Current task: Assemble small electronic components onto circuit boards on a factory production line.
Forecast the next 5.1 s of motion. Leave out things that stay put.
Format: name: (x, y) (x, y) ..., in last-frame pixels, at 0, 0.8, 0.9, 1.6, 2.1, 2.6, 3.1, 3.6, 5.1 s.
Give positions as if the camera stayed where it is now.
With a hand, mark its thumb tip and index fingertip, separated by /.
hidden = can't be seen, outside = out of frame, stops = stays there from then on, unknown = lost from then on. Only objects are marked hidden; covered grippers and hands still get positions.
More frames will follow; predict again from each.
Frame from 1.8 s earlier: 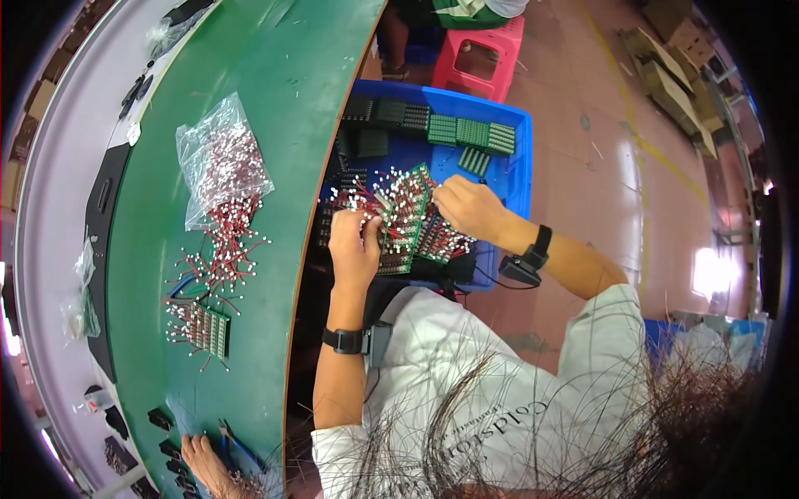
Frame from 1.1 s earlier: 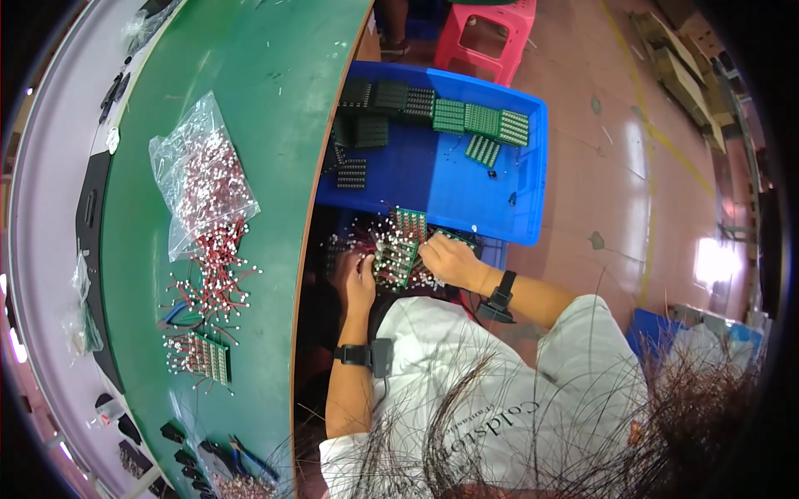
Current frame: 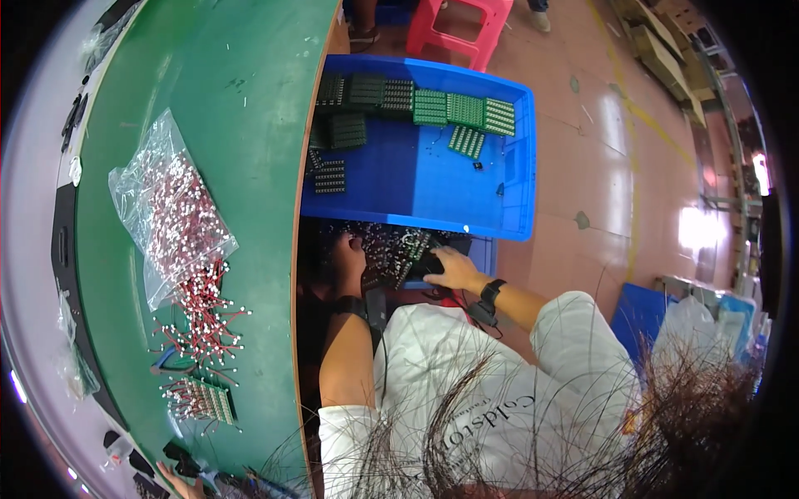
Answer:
stack of wired circuit boards: (391, 252) (396, 252) (402, 252) (416, 250) (384, 254) (360, 249) (359, 244) hidden hidden
left hand: (360, 238)/(354, 235) (368, 234)/(360, 229) (369, 232)/(360, 229) (396, 246)/(391, 238) (423, 277)/(422, 235) (393, 258)/(398, 225) (389, 248)/(376, 228) (367, 247)/(350, 239) (377, 239)/(357, 218)
right hand: (429, 272)/(431, 249) (489, 262)/(487, 259) (489, 263)/(489, 259) (469, 266)/(470, 264) (429, 259)/(428, 259) (432, 257)/(425, 246) (417, 259)/(410, 249) (424, 255)/(424, 254) (392, 247)/(393, 244)

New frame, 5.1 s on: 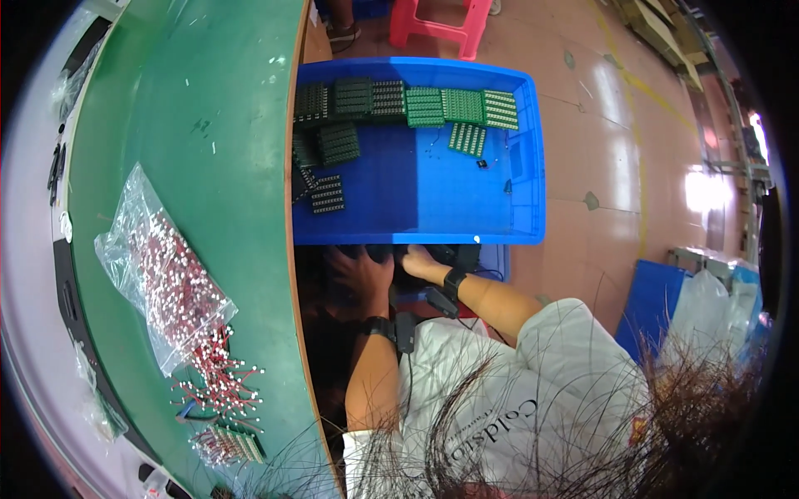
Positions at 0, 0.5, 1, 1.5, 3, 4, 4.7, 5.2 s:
green circuit board with red wires: (235, 444) (235, 444) (235, 444) (235, 444) (227, 441) (215, 481) (218, 472) (219, 479)
single connector wire: hidden hidden hidden hidden hidden (259, 472) (218, 470) (217, 459)
left hand: (382, 254)/(357, 235) (377, 257)/(358, 245) (384, 255)/(367, 243) (334, 260)/(330, 255) (257, 446)/(202, 452) (216, 477)/(197, 466) (239, 474)/(201, 456) (237, 493)/(203, 459)
right hand: (399, 256)/(399, 251) (417, 258)/(416, 256) (464, 256)/(461, 252) (489, 277)/(485, 255) (225, 421)/(210, 409) (251, 460)/(242, 467) (219, 466)/(214, 467) (219, 456)/(216, 453)

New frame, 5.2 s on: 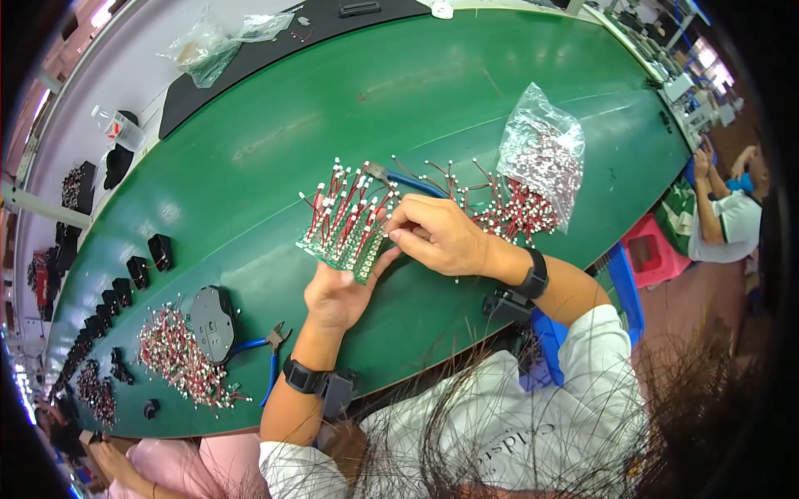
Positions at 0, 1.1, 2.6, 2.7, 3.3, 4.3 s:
green circuit board with red wires: (343, 237) (353, 237) (349, 237) (345, 235) (308, 211) (331, 216)
single connector wire: (383, 232) (378, 267) (369, 268) (366, 268) hidden hidden
left hand: (351, 272)/(360, 209) (322, 248)/(327, 200) (321, 250)/(323, 201) (315, 248)/(321, 199) (328, 235)/(315, 200) (355, 241)/(343, 204)
right hand: (400, 236)/(398, 230) (386, 273)/(389, 266) (377, 271)/(381, 263) (378, 267)/(381, 259) (451, 183)/(441, 174) (497, 252)/(489, 246)

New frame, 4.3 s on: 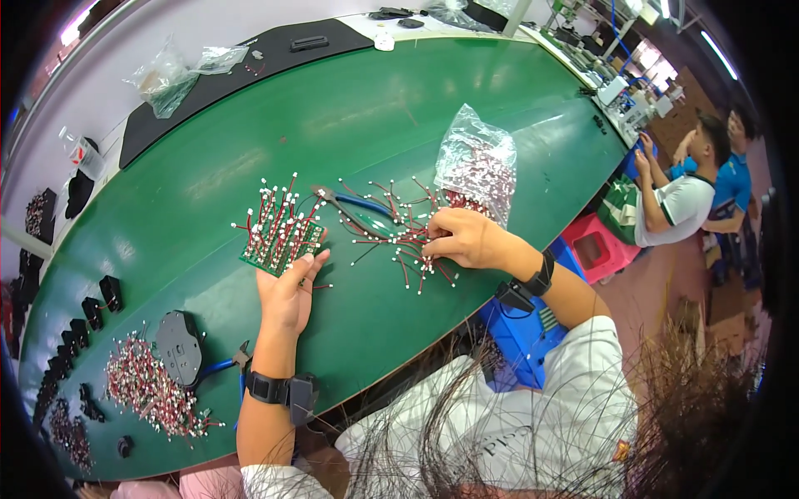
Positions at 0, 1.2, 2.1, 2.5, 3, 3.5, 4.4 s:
green circuit board with red wires: (281, 242) (273, 247) (292, 254) (296, 258) (300, 258) (296, 257) (273, 254)
small bunch of connector wires: (427, 249) (342, 220) (346, 240) stops
left hand: (308, 257)/(294, 224) (303, 257)/(285, 229) (326, 268)/(308, 243) (330, 271)/(305, 244) (331, 268)/(302, 237) (326, 268)/(301, 237) (299, 263)/(269, 237)
right hand: (441, 257)/(432, 253) (340, 232)/(333, 226) (340, 250)/(342, 236) (339, 252)/(347, 239) (340, 253)/(343, 238) (345, 249)/(334, 237) (333, 249)/(330, 240)

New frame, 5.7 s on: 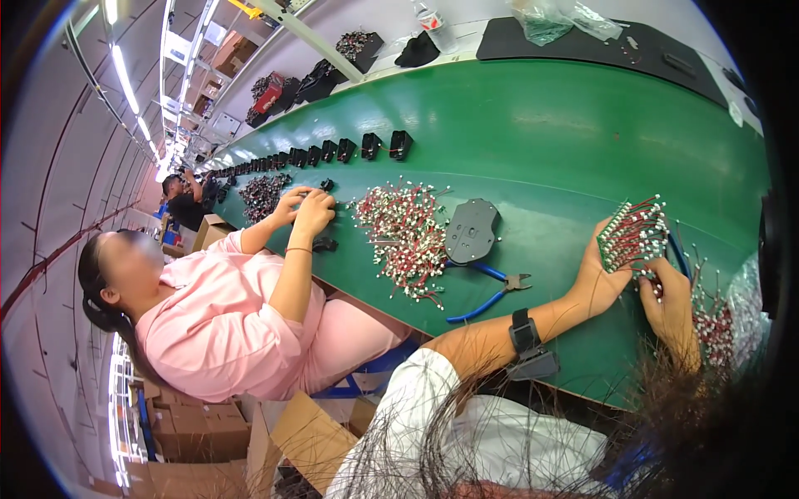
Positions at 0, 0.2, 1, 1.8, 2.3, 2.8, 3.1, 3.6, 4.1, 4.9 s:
green circuit board with red wires: (627, 237) (629, 238) (636, 244) (609, 239) (613, 244) (615, 249) (616, 251) (615, 251) (616, 250) (595, 231)
left hand: (635, 263)/(624, 216) (636, 262)/(624, 215) (636, 268)/(629, 231) (622, 270)/(625, 236) (626, 272)/(630, 245) (631, 276)/(633, 254) (632, 279)/(632, 252) (628, 284)/(627, 246) (629, 280)/(633, 253) (611, 256)/(607, 223)

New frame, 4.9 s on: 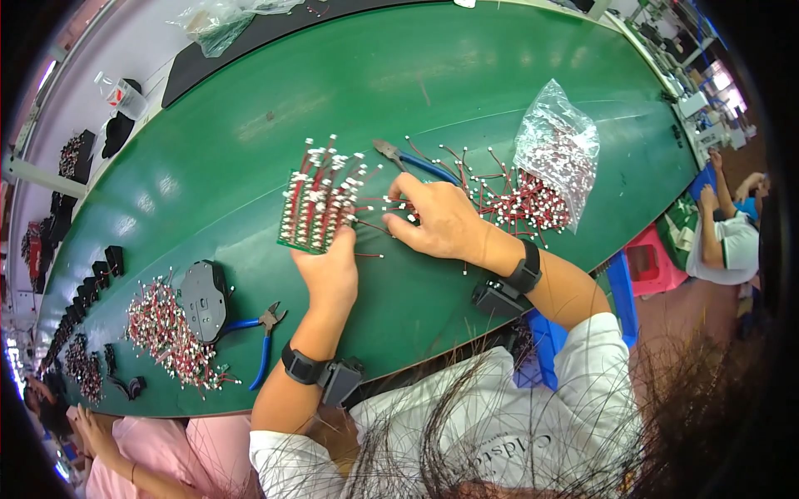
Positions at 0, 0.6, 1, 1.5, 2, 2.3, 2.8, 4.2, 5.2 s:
green circuit board with red wires: (315, 213) (318, 210) (337, 213) (354, 216) (356, 215) (360, 214) (359, 215) (328, 208) (344, 210)
small bunch of connector wires: (399, 208) (396, 220) (400, 219) (401, 227) (400, 228) (402, 228) (404, 226) (399, 228) (405, 215)
left hand: (348, 223)/(324, 195) (352, 222)/(332, 196) (369, 232)/(357, 204) (379, 235)/(368, 207) (383, 240)/(375, 209) (381, 239)/(374, 208) (382, 238)/(378, 208) (355, 235)/(343, 192) (369, 244)/(356, 195)
right hand: (392, 218)/(397, 197) (390, 219)/(386, 211) (388, 222)/(392, 215) (389, 229)/(394, 216) (391, 236)/(394, 224) (392, 237)/(396, 224) (396, 235)/(395, 219) (384, 242)/(381, 237) (394, 217)/(397, 210)

